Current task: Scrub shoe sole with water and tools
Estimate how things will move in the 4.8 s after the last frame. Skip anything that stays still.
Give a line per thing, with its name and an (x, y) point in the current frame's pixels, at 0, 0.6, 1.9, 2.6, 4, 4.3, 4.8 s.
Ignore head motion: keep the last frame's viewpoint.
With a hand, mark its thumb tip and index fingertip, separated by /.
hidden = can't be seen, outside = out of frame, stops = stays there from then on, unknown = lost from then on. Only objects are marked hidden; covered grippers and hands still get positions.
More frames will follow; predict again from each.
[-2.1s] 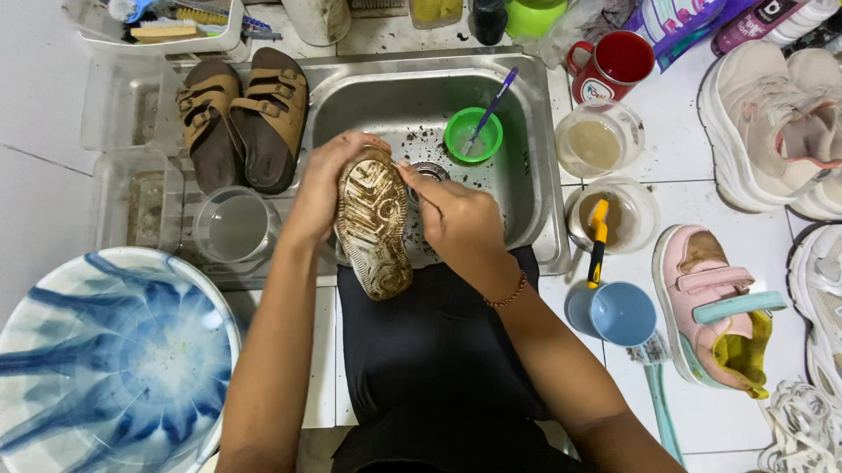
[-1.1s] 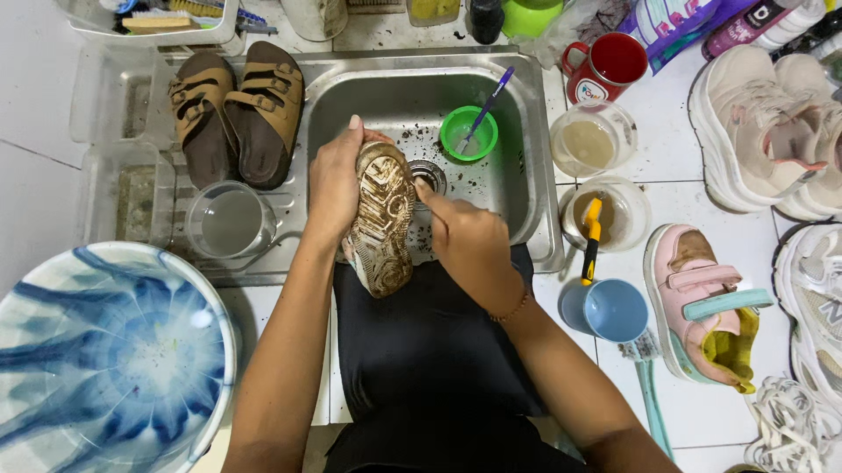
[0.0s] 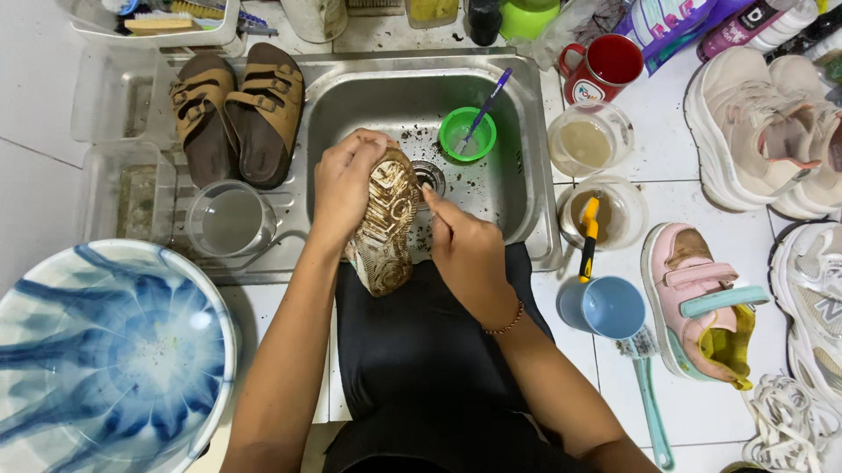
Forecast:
small shoe with muddy sole: (385, 221) (385, 224) (381, 222) (380, 222) (396, 228) stops
thin metal hooked pick: hidden hidden hidden (445, 223) (436, 277) (445, 280) (433, 288)
left hand: (380, 138)/(398, 139) (377, 141)/(401, 142) (372, 145)/(397, 148) (370, 143)/(395, 145) (373, 175)/(401, 165) (380, 180)/(410, 167) (375, 175)/(405, 165)
right hand: (441, 215)/(424, 191) (436, 219)/(420, 194) (480, 258)/(474, 245) (427, 201)/(423, 195) (423, 228)/(415, 207) (429, 227)/(418, 207) (416, 239)/(403, 221)

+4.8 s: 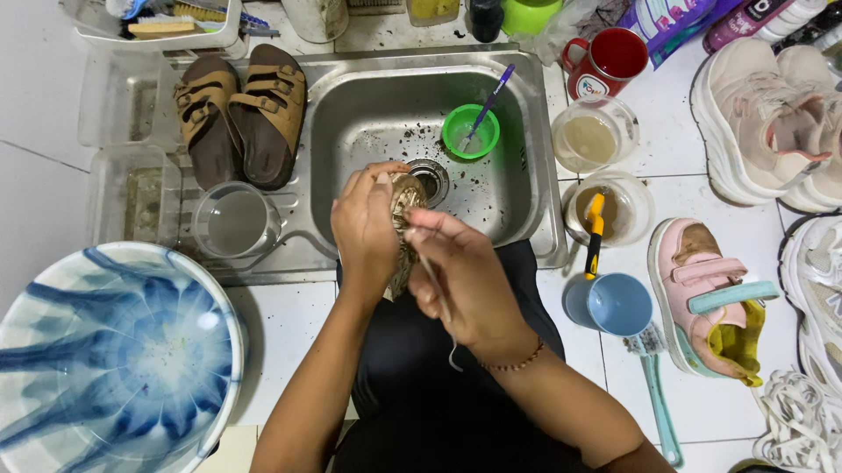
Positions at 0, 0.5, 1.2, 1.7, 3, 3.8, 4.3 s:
small shoe with muddy sole: (403, 229) (400, 233) (384, 228) (380, 224) (363, 219) (336, 214) (333, 212)
thin metal hooked pick: (438, 289) (445, 286) (407, 235) hidden hidden (456, 274) (482, 297)
left hand: (378, 178)/(408, 167) (374, 177)/(402, 167) (363, 162)/(391, 156) (357, 149)/(392, 146) (349, 140)/(367, 145) (321, 153)/(313, 133) (303, 155)/(293, 138)
right hand: (421, 241)/(407, 222) (421, 234)/(411, 213) (410, 234)/(395, 209) (395, 228)/(378, 205) (417, 215)/(403, 202) (458, 278)/(452, 268) (610, 295)/(706, 291)

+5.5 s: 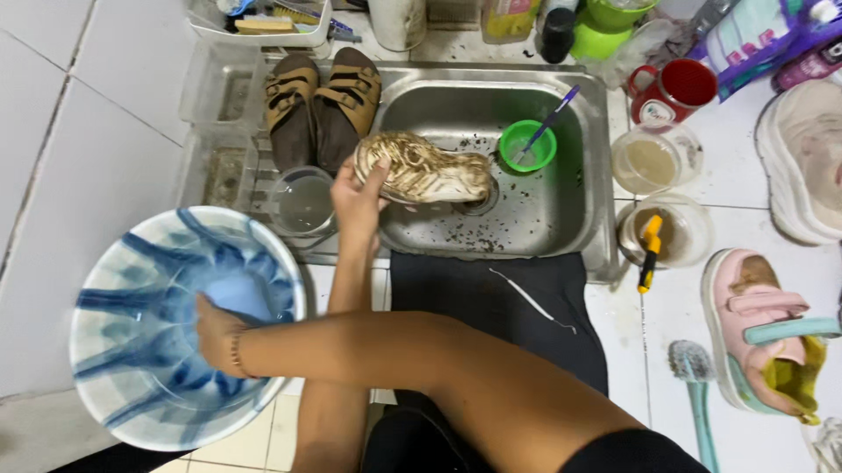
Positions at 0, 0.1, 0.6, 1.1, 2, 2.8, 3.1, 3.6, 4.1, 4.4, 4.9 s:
small shoe with muddy sole: (422, 171) (429, 176) (444, 192) (453, 143) (492, 121) (446, 170) (438, 178) (444, 188) (458, 185) stops
thin metal hooked pick: (531, 301) (531, 301) (531, 301) (531, 301) (531, 301) (531, 301) (531, 301) (496, 241) hidden hidden hidden
light blue plastic cup: (236, 300) (244, 305) (282, 144) (503, 79) (582, 77) (651, 343) (662, 338) stops
left hand: (387, 159)/(371, 149) (387, 164)/(372, 155) (384, 128)/(383, 112) (459, 125)/(476, 80) (471, 65)/(478, 41) (426, 120)/(411, 112) (420, 116)/(414, 112) (439, 121)/(432, 114) (464, 120)/(456, 114) (461, 119)/(454, 112) (467, 123)/(460, 113)
right hand: (186, 346)/(167, 353) (214, 353)/(178, 360) (289, 205)/(257, 95) (486, 123)/(502, 39) (547, 112)/(564, 16) (633, 373)/(648, 311) (576, 311)/(573, 296) (507, 250)/(501, 243) (503, 210)/(489, 201) (498, 215)/(485, 206) (507, 209)/(494, 201)

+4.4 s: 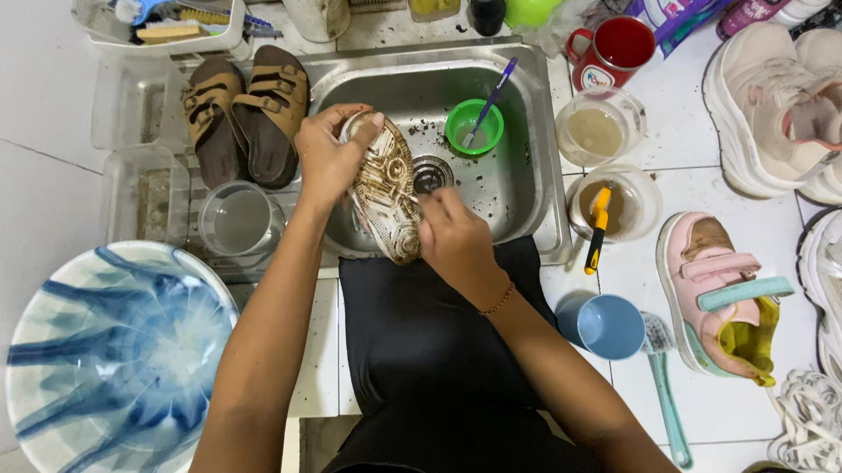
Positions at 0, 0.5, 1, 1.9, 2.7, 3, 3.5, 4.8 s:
thin metal hooked pick: hidden hidden hidden (422, 222) (425, 199) (409, 204) (418, 206) hidden
left hand: (376, 117)/(370, 111) (384, 121)/(376, 110) (385, 119)/(375, 109) (381, 121)/(373, 112) (383, 122)/(375, 113) (385, 122)/(378, 113) (365, 108)/(375, 116) (383, 106)/(391, 113)
right hand: (432, 214)/(419, 206) (439, 208)/(425, 201) (435, 216)/(423, 212) (429, 230)/(419, 221) (428, 206)/(414, 197) (415, 212)/(398, 204) (429, 214)/(411, 185) (420, 194)/(398, 178)

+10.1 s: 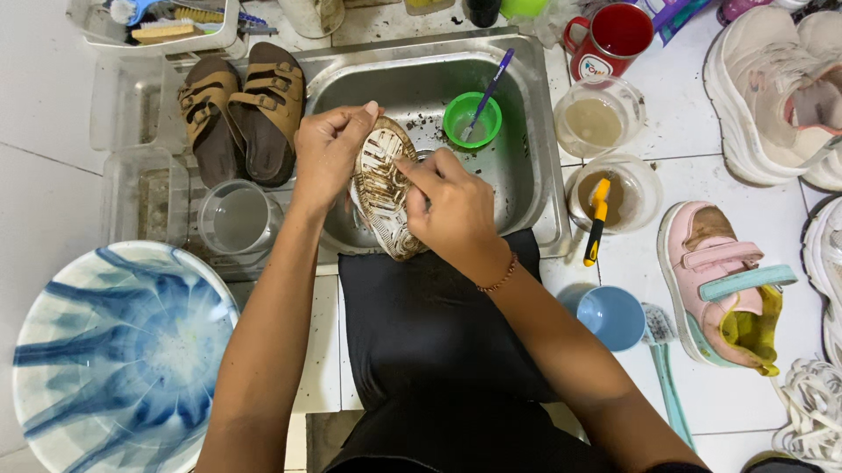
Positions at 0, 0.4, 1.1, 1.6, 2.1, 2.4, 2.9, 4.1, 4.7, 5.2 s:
right hand: (425, 179)/(400, 164) (426, 180)/(400, 164) (434, 185)/(413, 166) (435, 184)/(412, 166) (418, 188)/(395, 169) (417, 204)/(387, 186) (419, 226)/(392, 206) (415, 229)/(389, 210) (416, 241)/(390, 221) (416, 242)/(387, 221)

